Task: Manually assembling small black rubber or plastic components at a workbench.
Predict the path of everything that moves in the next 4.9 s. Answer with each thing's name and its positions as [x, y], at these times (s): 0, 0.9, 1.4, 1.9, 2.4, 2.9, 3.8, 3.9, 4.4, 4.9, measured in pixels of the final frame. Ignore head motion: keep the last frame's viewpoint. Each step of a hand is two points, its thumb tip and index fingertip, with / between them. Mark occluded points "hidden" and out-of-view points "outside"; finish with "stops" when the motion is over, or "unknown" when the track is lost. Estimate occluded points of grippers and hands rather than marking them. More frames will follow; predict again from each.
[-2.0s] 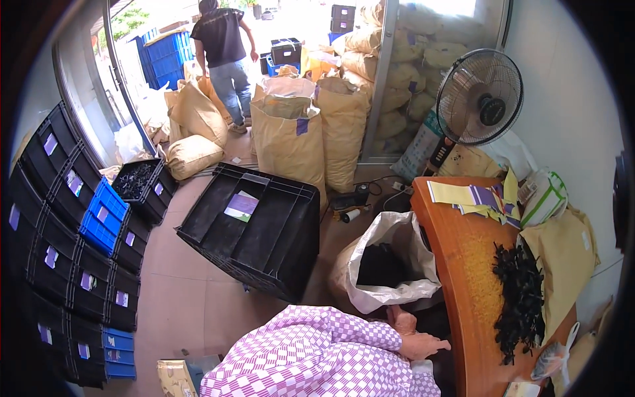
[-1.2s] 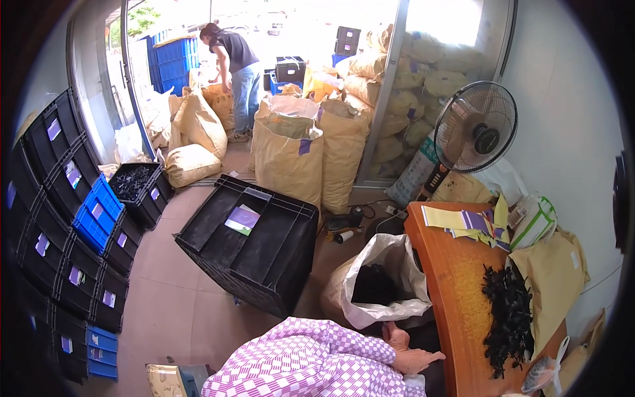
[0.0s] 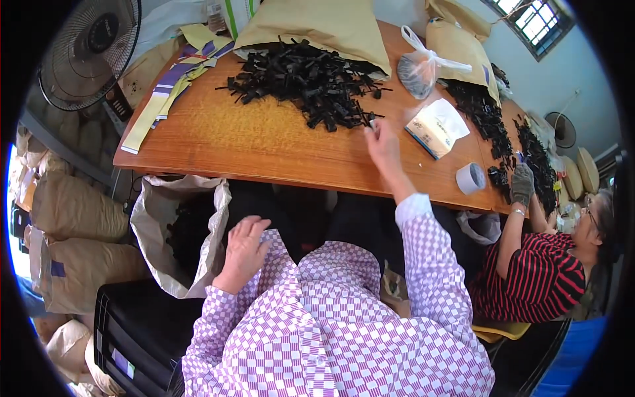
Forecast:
small metal trimming blade: [373, 124] hidden hidden hidden hidden hidden hidden [281, 220] [273, 234] [286, 228]
small black plastic part: hidden hidden hidden hidden [258, 199] [266, 212] [273, 229] [275, 228] [275, 229] [281, 229]
left hand: [265, 242]/[264, 222] [284, 241]/[283, 238] [281, 230]/[285, 226] [279, 226]/[284, 222] [242, 212]/[252, 195] [251, 217]/[264, 209] [268, 240]/[268, 240] [271, 239]/[269, 233] [273, 241]/[269, 221] [274, 234]/[276, 216]
right hand: [365, 130]/[372, 124] [388, 110]/[389, 101] [373, 63]/[378, 55] [306, 69]/[305, 67] [259, 198]/[254, 191] [267, 208]/[269, 206] [276, 228]/[265, 218] [282, 223]/[271, 215] [275, 237]/[268, 227] [281, 229]/[272, 222]

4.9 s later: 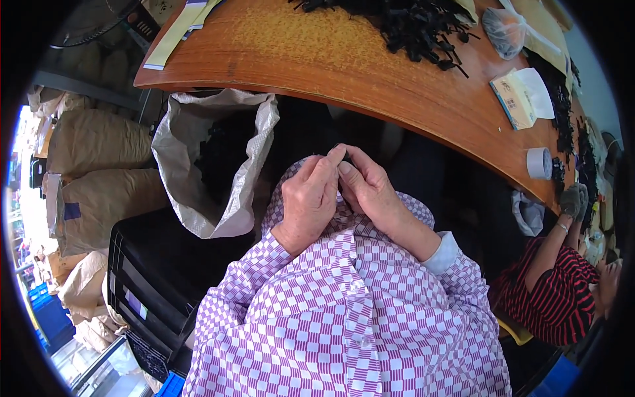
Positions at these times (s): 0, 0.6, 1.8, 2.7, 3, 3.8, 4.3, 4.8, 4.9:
small metal trimming blade: [350, 166] [372, 160] [326, 164] [470, 88] [451, 78] [371, 138] [354, 157] hidden hidden
small black plastic part: [342, 165] [333, 161] [318, 166] hidden hidden hidden hidden hidden hidden
small black plastic part: hidden hidden hidden [443, 69] [420, 74] [354, 146] [344, 153] [341, 153] [326, 140]
left hand: [331, 169]/[340, 148] [328, 165]/[334, 142] [324, 175]/[321, 156] [326, 132]/[319, 88] [371, 139]/[364, 87] [351, 158]/[349, 126] [349, 164]/[349, 146] [352, 159]/[347, 141] [341, 149]/[340, 133]
right hand: [342, 165]/[331, 155] [360, 171]/[354, 165] [330, 168]/[328, 166] [461, 84]/[461, 96] [443, 80]/[446, 95] [367, 143]/[364, 160] [359, 158]/[355, 158] [357, 156]/[353, 155] [362, 153]/[355, 153]

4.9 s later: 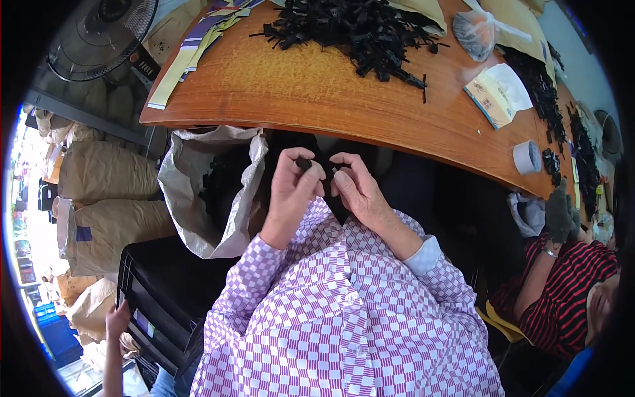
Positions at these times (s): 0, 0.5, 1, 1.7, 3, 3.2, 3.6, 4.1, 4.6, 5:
small metal trimming blade: hidden hidden hidden hidden [313, 176] [347, 136] [420, 83] [389, 122] [348, 172] [343, 180]
small black plastic part: [306, 165] [329, 192] [334, 177] [327, 173] hidden hidden hidden hidden hidden hidden
small black plastic part: [415, 82] [415, 82] [415, 82] [415, 82] [415, 82] [415, 82] [412, 81] [380, 103] [337, 174] [332, 178]
left hand: [317, 171]/[314, 157] [321, 188]/[336, 170] [332, 186]/[334, 160] [318, 183]/[320, 162] [276, 292]/[270, 284] [260, 290]/[262, 284] [255, 269]/[256, 264] [311, 219]/[312, 184] [335, 195]/[337, 160] [332, 191]/[331, 170]
right hand: [337, 173]/[331, 174] [339, 178]/[332, 179] [344, 172]/[333, 170] [325, 174]/[316, 171] [308, 181]/[306, 183] [350, 140]/[351, 137] [418, 89]/[423, 79] [381, 110]/[384, 115] [339, 177]/[336, 180] [333, 187]/[330, 176]

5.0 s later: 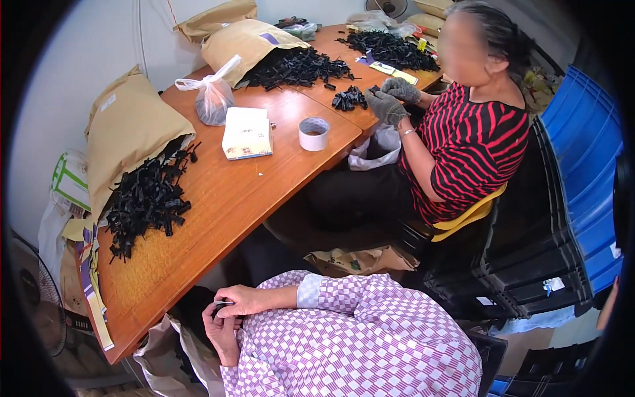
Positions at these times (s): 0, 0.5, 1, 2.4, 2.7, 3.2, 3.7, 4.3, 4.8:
small black plastic part: [220, 307] [222, 304] [203, 307] [206, 308] [206, 304] [206, 304] [198, 319] [207, 319] [211, 318]
left hand: [230, 313]/[216, 303] [228, 316]/[218, 303] [224, 312]/[210, 298] [227, 311]/[213, 297] [228, 310]/[214, 296] [224, 310]/[210, 298] [208, 318]/[204, 304] [234, 316]/[218, 302] [227, 307]/[213, 302]
right hand: [219, 314]/[218, 307] [219, 312]/[222, 306] [221, 302]/[214, 302] [221, 305]/[215, 303] [222, 303]/[214, 300] [220, 303]/[214, 302] [220, 302]/[219, 300] [223, 306]/[224, 305] [224, 298]/[231, 303]

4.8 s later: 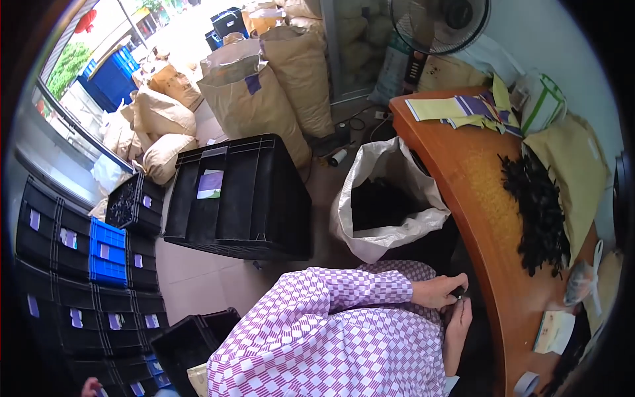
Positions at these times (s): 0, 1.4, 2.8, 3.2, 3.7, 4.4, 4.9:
small metal trimming blade: hidden hidden [456, 294] [453, 296] [459, 298] [468, 301] [464, 295]
small black plastic part: hidden [533, 244] [456, 290] [452, 293] [455, 285] [452, 299] [461, 291]
left hand: [454, 300]/[463, 289] [444, 284]/[439, 290] [451, 299]/[461, 289] [448, 299]/[459, 290] [454, 292]/[464, 283] [457, 300]/[468, 299] [452, 295]/[468, 287]
right hand: [462, 299]/[453, 301] [530, 245]/[535, 243] [459, 298]/[455, 296] [453, 299]/[450, 297] [461, 300]/[459, 294] [465, 302]/[456, 297] [470, 299]/[461, 291]

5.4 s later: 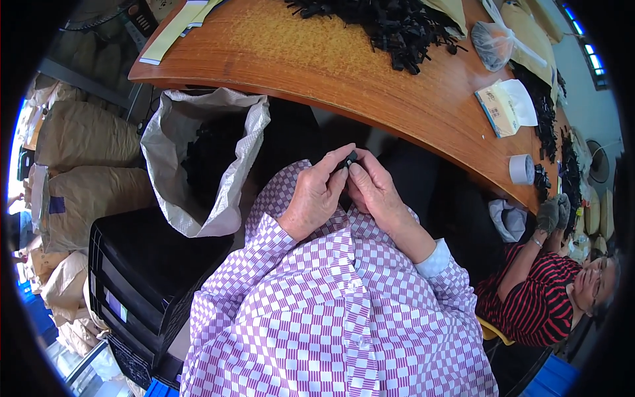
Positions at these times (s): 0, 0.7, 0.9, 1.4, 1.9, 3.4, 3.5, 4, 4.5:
small metal trimming blade: [350, 164] [414, 73] [420, 69] [432, 62] [362, 165] [349, 180] [348, 180] [374, 168] [372, 167]
small black plastic part: [348, 160] [217, 136] hidden hidden hidden hidden hidden hidden hidden
small black plastic part: hidden hidden hidden [423, 61] [347, 165] [346, 180] [343, 179] [334, 168] [353, 183]
left hand: [345, 170]/[352, 145] [224, 139]/[216, 110] [258, 139]/[253, 112] [330, 149]/[336, 136] [325, 144]/[356, 152] [344, 188]/[345, 168] [343, 187]/[343, 168] [328, 169]/[338, 150] [353, 184]/[364, 165]
right hand: [353, 165]/[342, 156] [405, 78]/[416, 71] [410, 70]/[419, 75] [432, 67]/[429, 74] [363, 173]/[355, 151] [351, 183]/[346, 182] [351, 182]/[346, 180] [361, 176]/[355, 174] [360, 175]/[351, 172]

